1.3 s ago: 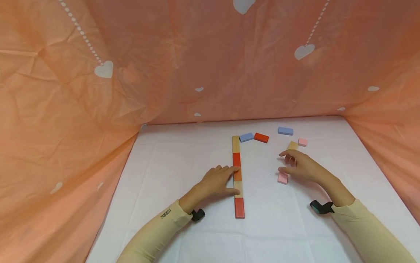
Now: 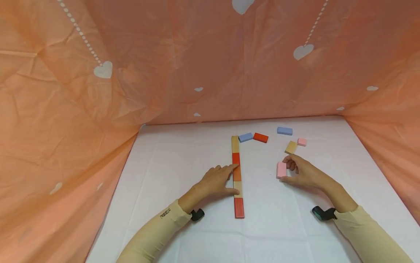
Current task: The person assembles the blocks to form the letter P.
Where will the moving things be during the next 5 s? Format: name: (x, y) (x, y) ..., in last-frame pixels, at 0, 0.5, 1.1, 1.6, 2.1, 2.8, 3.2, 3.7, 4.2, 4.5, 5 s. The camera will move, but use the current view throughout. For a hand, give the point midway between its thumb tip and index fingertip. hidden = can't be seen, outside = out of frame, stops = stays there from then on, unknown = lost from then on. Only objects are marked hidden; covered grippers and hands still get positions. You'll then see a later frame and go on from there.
long pink block: (282, 170) (277, 157) (273, 151) (272, 148) stops
right hand: (280, 172) (275, 159) (272, 152) (270, 149) (270, 148) (270, 148) (277, 145) (293, 146) (299, 143) stops

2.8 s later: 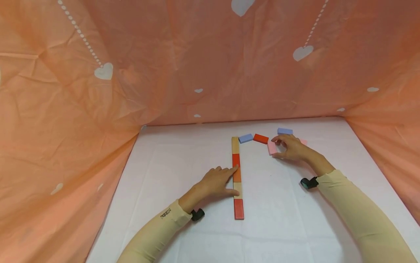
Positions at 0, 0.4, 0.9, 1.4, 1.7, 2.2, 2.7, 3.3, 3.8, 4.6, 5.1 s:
small pink square block: (303, 142) (303, 142) (303, 142) (303, 142) (302, 143) (303, 141) (292, 144) (269, 154) (258, 159) (246, 163) (244, 163)
right hand: (270, 149) (277, 146) (294, 147) (299, 144) (300, 144) (300, 144) (289, 147) (269, 156) (256, 162) (245, 166) (242, 166)

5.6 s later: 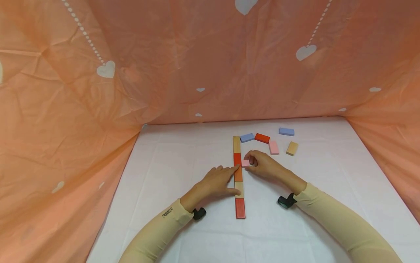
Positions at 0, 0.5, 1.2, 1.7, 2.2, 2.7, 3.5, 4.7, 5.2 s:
natural wood block: (293, 148) (293, 148) (293, 148) (293, 148) (293, 148) (292, 149) (294, 152) (270, 158) (264, 161)
right hand: (243, 165) (243, 164) (263, 159) (285, 150) (292, 146) (291, 148) (293, 153) (271, 160) (265, 163)

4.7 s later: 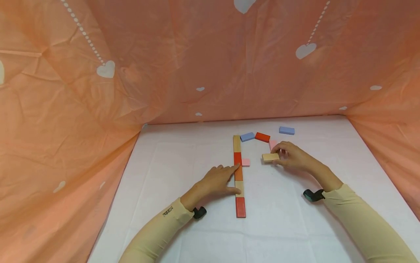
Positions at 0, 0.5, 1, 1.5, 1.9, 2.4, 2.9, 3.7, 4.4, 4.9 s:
natural wood block: (270, 157) (264, 160) (260, 161) stops
right hand: (271, 159) (265, 162) (260, 163) (258, 164) (257, 164) (257, 164) (257, 164) (265, 153) (284, 132) (285, 131)

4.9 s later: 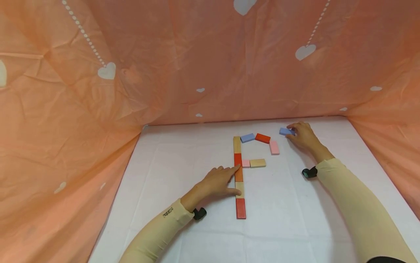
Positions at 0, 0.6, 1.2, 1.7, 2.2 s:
blue rectangular block: (287, 131) (286, 136) (280, 146) (276, 153) (273, 158)
right hand: (285, 132) (284, 137) (278, 147) (274, 155) (272, 159)

